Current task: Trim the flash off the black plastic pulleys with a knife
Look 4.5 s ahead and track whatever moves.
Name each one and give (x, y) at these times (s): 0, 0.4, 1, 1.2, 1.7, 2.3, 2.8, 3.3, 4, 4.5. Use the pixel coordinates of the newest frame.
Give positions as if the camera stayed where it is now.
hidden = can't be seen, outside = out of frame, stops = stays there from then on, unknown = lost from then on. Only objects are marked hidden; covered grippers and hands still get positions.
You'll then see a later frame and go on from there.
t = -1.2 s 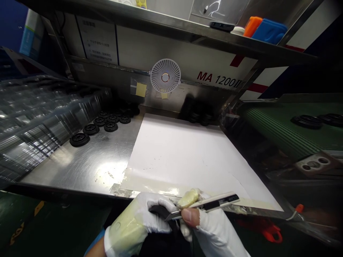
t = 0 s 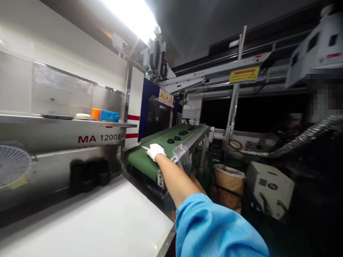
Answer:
utility knife: (146, 148) (125, 187) outside hidden hidden hidden hidden hidden hidden hidden

